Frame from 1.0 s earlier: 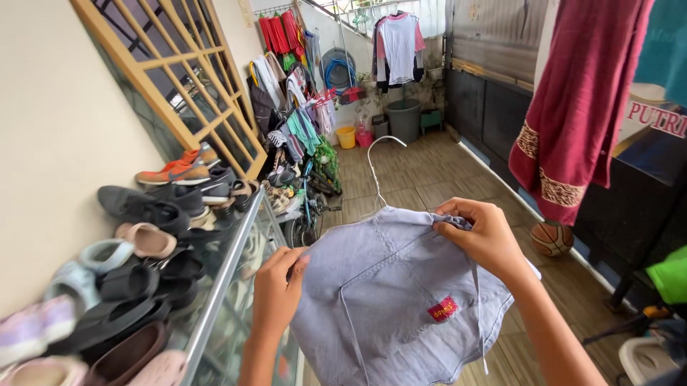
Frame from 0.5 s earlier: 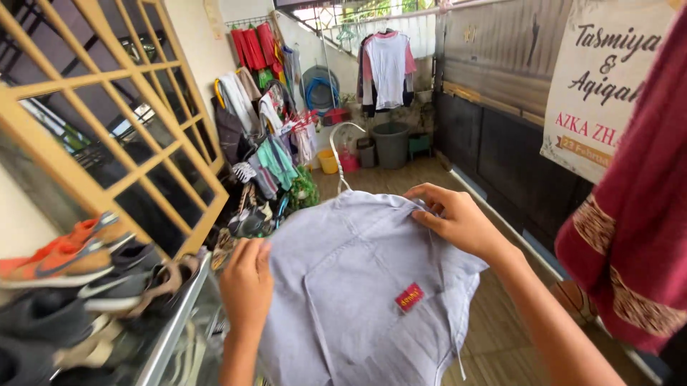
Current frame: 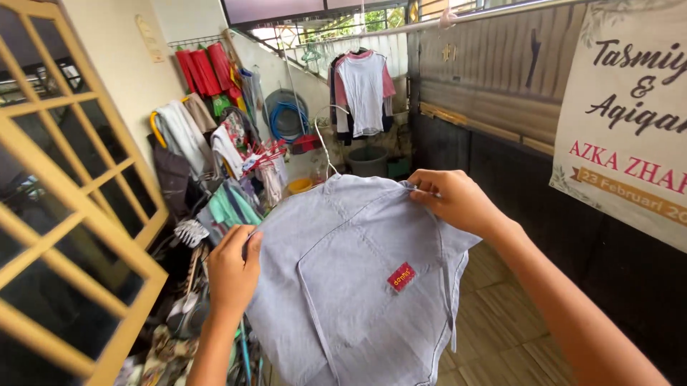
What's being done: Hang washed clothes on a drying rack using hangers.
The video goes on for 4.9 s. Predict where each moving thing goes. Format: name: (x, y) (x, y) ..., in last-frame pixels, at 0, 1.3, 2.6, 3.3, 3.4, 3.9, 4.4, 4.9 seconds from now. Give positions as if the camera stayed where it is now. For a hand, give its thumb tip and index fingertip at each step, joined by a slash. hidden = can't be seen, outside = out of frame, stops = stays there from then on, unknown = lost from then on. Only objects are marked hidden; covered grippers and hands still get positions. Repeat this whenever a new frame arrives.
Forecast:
light blue-grey garment on a wire hanger: (354, 279) (358, 143) (353, 92) (353, 91) (348, 88) (348, 88) hidden hidden
left hand: (259, 233)/(256, 233) (330, 131)/(328, 131) (341, 78)/(341, 77) (344, 83)/(344, 81) (341, 84)/(338, 76) (379, 119)/(383, 110) (399, 166)/(411, 158) (394, 199)/(407, 190)
right hand: (412, 195)/(409, 182) (389, 123)/(390, 118) (389, 78)/(389, 73) (390, 79)/(391, 72) (387, 79)/(389, 70) (397, 123)/(404, 115) (404, 156)/(416, 150) (372, 200)/(377, 202)

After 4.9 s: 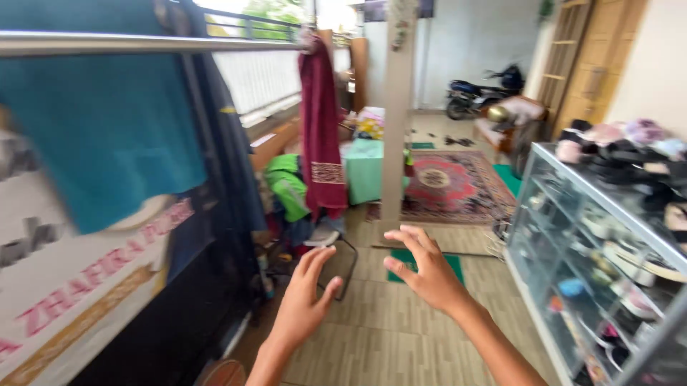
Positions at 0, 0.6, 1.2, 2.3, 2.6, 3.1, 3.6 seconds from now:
left hand: (341, 284)/(331, 251) (433, 180)/(427, 162) (441, 135)/(436, 122) (460, 100)/(456, 92) (449, 96)/(446, 89) (430, 95)/(427, 89) (411, 103)/(406, 99)
right hand: (387, 263)/(390, 237) (477, 182)/(479, 170) (476, 134)/(476, 127) (480, 99)/(479, 96) (473, 93)/(472, 92) (454, 92)/(453, 91) (427, 94)/(424, 93)

